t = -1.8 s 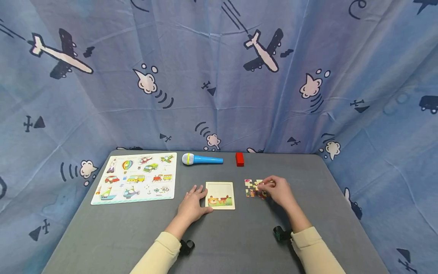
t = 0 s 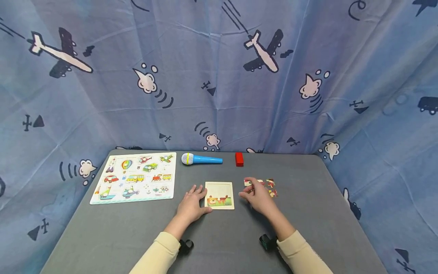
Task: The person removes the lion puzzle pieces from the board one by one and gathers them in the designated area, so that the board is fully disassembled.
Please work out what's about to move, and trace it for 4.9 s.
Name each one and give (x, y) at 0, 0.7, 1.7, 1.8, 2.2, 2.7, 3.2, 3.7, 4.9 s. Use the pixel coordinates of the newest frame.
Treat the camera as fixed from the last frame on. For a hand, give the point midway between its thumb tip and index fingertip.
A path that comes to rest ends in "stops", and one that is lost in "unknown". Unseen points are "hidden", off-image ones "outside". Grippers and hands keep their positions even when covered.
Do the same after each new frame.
lion jigsaw piece, orange and yellow: (212, 201) (212, 201) (212, 200) (213, 199) (213, 200) (218, 194) (235, 193) (249, 198) (250, 204)
right hand: (249, 185) (222, 194) (219, 201) (219, 200) (219, 199) (225, 191) (242, 191) (257, 196) (246, 193)

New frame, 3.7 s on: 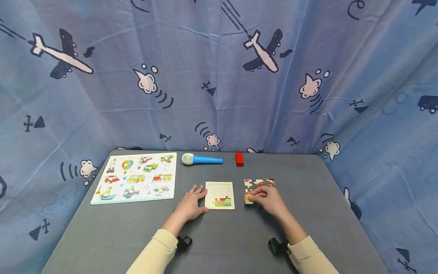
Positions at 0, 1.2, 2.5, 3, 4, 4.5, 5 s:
lion jigsaw piece, red-brown and green: (220, 202) (220, 202) (219, 201) (218, 202) (231, 196) (244, 196) (257, 198)
right hand: (257, 196) (246, 192) (225, 202) (226, 201) (241, 193) (253, 194) (266, 195)

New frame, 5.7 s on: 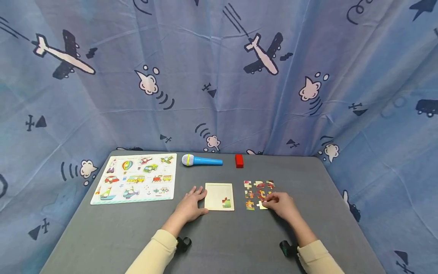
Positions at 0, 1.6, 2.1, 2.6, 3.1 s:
right hand: (271, 202) (237, 198) stops

